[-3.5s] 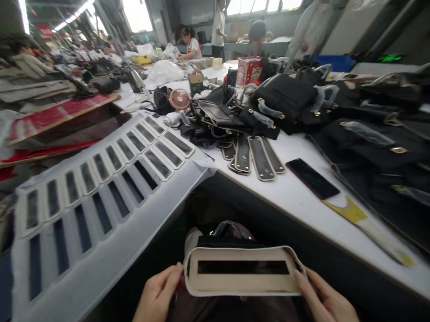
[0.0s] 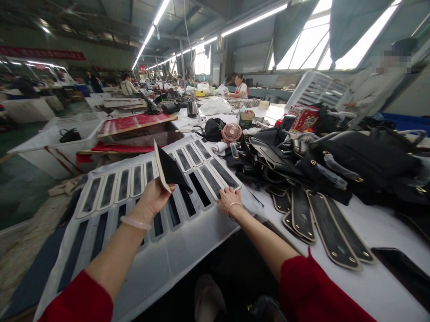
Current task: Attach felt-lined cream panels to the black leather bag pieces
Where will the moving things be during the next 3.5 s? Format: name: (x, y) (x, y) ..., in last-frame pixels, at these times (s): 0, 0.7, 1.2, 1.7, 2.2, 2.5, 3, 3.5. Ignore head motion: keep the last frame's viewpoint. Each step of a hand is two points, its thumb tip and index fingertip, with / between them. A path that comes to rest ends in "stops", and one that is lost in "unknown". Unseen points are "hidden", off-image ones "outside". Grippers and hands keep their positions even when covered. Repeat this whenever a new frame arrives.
black leather handbag: (259, 315) (259, 315) (259, 315) (259, 315) outside outside outside outside
felt-lined cream panel: (163, 168) (200, 234) outside outside outside outside outside outside
right hand: (216, 198)/(219, 195) (221, 281)/(214, 247) unknown

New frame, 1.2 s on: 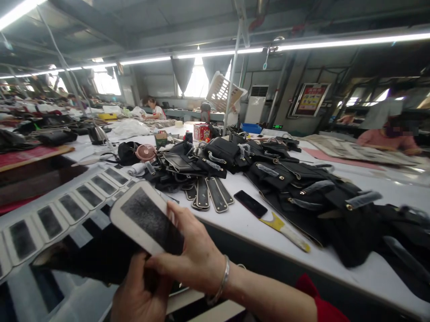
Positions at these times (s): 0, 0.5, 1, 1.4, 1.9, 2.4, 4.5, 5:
black leather handbag: (208, 306) (208, 306) (211, 316) (218, 319) outside outside hidden outside
felt-lined cream panel: (152, 224) (214, 236) (209, 264) (208, 280) (197, 309) (197, 302) (194, 290) (198, 287)
right hand: (149, 268)/(165, 200) (218, 253)/(218, 211) (218, 275)/(215, 235) (221, 283)/(206, 255) (220, 311)/(190, 293) (214, 320)/(187, 294) (172, 321)/(165, 320) outside

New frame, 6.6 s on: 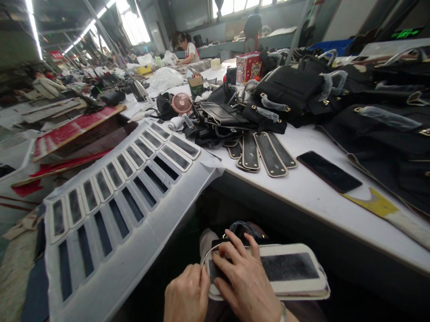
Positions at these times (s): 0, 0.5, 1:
left hand: (202, 269)/(203, 283) (203, 263)/(199, 285) (203, 260)/(207, 260)

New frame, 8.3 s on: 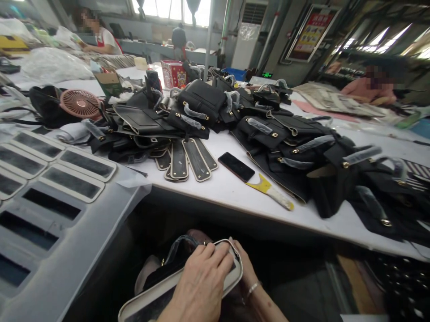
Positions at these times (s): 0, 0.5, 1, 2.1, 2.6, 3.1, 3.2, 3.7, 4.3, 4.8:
black leather handbag: (183, 279) (180, 280) (183, 277) (197, 278) (199, 273) (200, 273) (200, 272) (201, 272) (201, 270) (196, 271)
felt-lined cream panel: (181, 292) (178, 297) (182, 290) (205, 284) (208, 278) (208, 275) (208, 274) (209, 277) (208, 276) (205, 280)
left hand: (228, 278)/(235, 259) (218, 271)/(233, 265) (218, 275)/(234, 257) (218, 248)/(230, 259) (215, 249)/(231, 256) (216, 249)/(233, 241) (218, 251)/(233, 241) (217, 254)/(229, 249) (218, 254)/(227, 251) (216, 251)/(224, 250)

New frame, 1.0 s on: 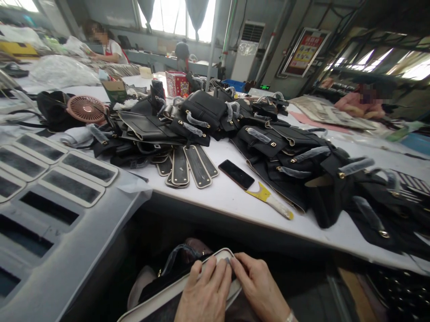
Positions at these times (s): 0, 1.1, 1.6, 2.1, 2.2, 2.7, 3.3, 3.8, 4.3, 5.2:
black leather handbag: (183, 288) (197, 289) (199, 284) (200, 283) (200, 282) (201, 283) (201, 281) (196, 282) (181, 284) (187, 295)
felt-lined cream panel: (181, 302) (206, 296) (209, 289) (209, 285) (208, 285) (209, 288) (209, 287) (206, 291) (198, 297) (190, 304)
left hand: (218, 286)/(235, 267) (219, 257)/(231, 268) (216, 258)/(232, 266) (217, 259)/(234, 249) (219, 260)/(234, 250) (218, 263)/(229, 258) (219, 264)/(228, 260) (217, 260)/(225, 259) (215, 264)/(227, 251) (165, 292)/(169, 275)
right hand: (231, 258)/(229, 272) (237, 268)/(230, 275) (238, 263)/(231, 269) (238, 266)/(230, 270) (238, 266)/(230, 269) (237, 267)/(232, 282) (232, 255)/(227, 258) (223, 262)/(224, 267) (220, 270)/(218, 269) (228, 268)/(215, 250)

